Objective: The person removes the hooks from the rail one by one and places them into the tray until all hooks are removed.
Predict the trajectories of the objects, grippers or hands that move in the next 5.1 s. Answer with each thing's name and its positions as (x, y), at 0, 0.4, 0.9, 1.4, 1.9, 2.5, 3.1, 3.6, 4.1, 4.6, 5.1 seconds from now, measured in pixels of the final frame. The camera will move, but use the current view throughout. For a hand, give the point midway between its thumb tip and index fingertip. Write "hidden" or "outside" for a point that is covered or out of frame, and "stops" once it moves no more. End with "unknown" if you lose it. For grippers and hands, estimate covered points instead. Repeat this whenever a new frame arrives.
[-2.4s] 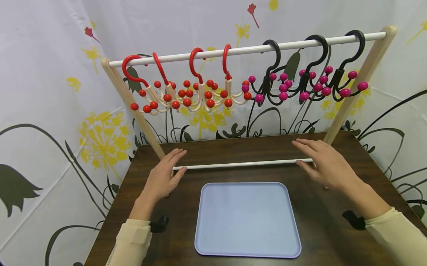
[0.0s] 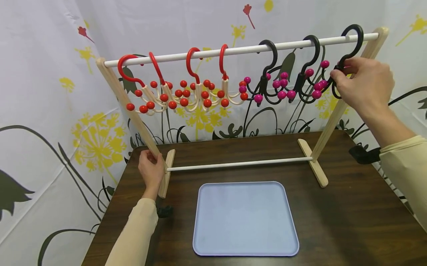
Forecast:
black hook with pink balls: (339, 68) (344, 62) (359, 79) (329, 144) (282, 187) (275, 190) stops
right hand: (328, 67) (333, 63) (348, 76) (316, 143) (271, 184) (264, 189) (268, 186) (289, 145) (296, 83) (290, 78) (293, 78)

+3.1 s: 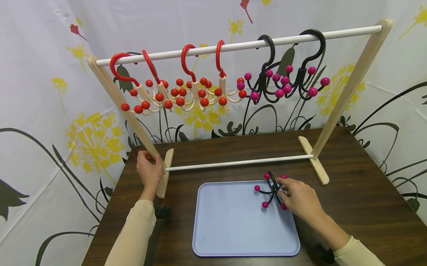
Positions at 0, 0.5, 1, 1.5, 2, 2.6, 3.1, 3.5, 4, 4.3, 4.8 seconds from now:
black hook with pink balls: (301, 74) (301, 74) (301, 74) (301, 74) (303, 73) (318, 65) (333, 122) (310, 187) (292, 219) (287, 218) (284, 218)
right hand: (268, 185) (289, 143) (296, 79) (290, 75) (293, 75) (307, 67) (322, 124) (298, 187) (280, 218) (276, 219) (273, 217)

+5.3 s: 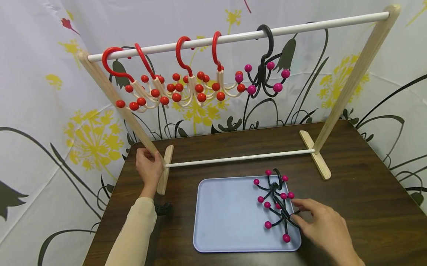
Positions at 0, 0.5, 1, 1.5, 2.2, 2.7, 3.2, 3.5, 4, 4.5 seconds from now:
black hook with pink balls: (262, 69) (262, 69) (262, 69) (262, 70) (271, 70) (281, 63) (271, 119) (251, 155) (244, 178) (246, 188)
right hand: (282, 208) (290, 148) (264, 86) (254, 77) (260, 73) (269, 68) (258, 123) (240, 157) (232, 182) (235, 189)

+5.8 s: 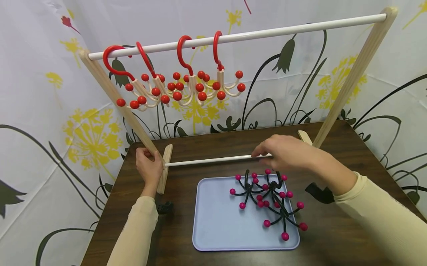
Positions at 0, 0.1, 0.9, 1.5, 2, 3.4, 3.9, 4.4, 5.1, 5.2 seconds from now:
red and cream hook with red balls: (221, 74) (221, 74) (221, 74) (221, 76) (222, 75) (268, 146) (254, 216) (253, 226) (261, 222) (261, 222)
right hand: (249, 160) (247, 151) (217, 76) (212, 81) (212, 83) (256, 150) (241, 218) (241, 232) (249, 223) (249, 223)

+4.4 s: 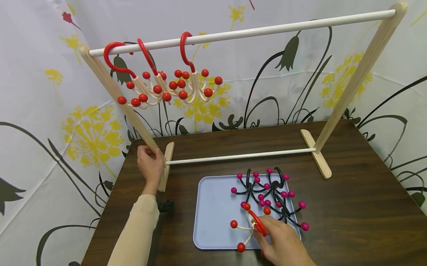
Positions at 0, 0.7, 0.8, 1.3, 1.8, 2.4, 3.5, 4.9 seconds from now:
red and cream hook with red balls: (255, 225) (263, 222) stops
red and cream hook with red balls: (194, 76) (194, 76) (194, 76) (194, 76) (194, 76) (194, 76) (196, 77) (207, 69)
right hand: (243, 231) (250, 222) (250, 222) (250, 223) (255, 222) (248, 160) (185, 80) (197, 74)

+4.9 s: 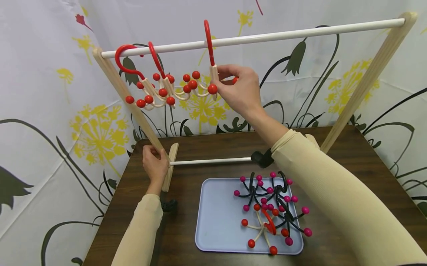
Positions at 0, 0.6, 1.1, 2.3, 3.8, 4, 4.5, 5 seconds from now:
red and cream hook with red balls: (214, 72) (232, 103) (225, 158) (225, 188) stops
right hand: (205, 77) (223, 107) (216, 160) (216, 186) (224, 176) (223, 178) (217, 168) (186, 124)

